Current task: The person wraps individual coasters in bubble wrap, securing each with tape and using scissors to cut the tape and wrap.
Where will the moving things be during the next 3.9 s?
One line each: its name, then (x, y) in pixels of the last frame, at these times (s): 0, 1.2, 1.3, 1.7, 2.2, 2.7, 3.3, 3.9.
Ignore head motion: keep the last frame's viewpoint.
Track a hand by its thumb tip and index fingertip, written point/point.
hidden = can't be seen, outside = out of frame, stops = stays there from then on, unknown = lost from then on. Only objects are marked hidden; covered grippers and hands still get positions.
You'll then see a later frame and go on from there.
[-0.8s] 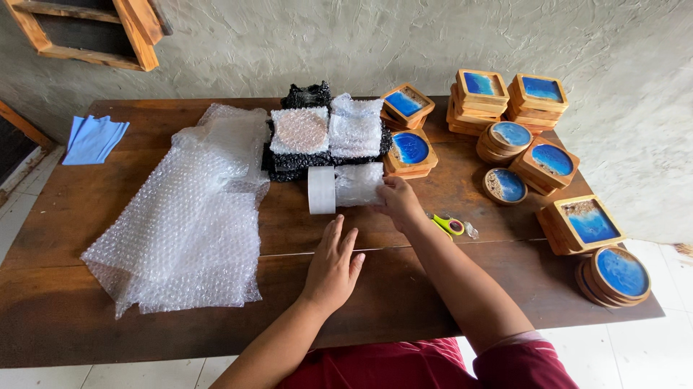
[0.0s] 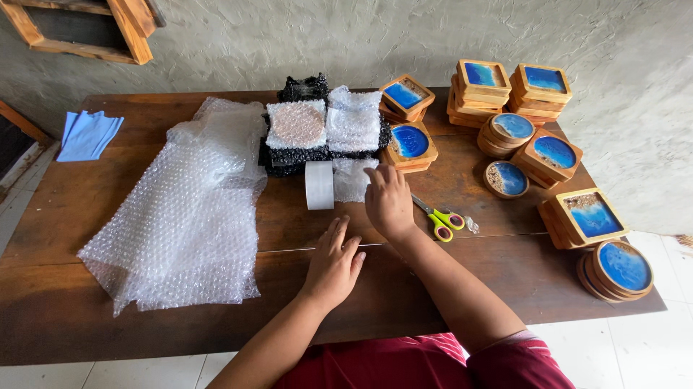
clear bubble wrap sheet: (204, 227) (180, 226) (183, 224) (222, 192) (362, 192) (391, 286) (384, 265) (360, 271)
clear bubble wrap sheet: hidden hidden hidden hidden (215, 217) (223, 223) (238, 219) (194, 216)
left hand: (362, 255)/(358, 240) (244, 273)/(250, 275) (229, 268)/(228, 269) (251, 259)/(235, 245) (235, 262)/(223, 264) (299, 271)/(312, 231) (285, 255)/(288, 248) (163, 225)/(165, 220)
right hand: (372, 185)/(369, 164) (243, 245)/(240, 240) (243, 233)/(244, 233) (305, 189)/(301, 197) (471, 185)/(464, 188) (463, 264)/(467, 283) (466, 239)/(446, 238) (390, 290)/(368, 275)

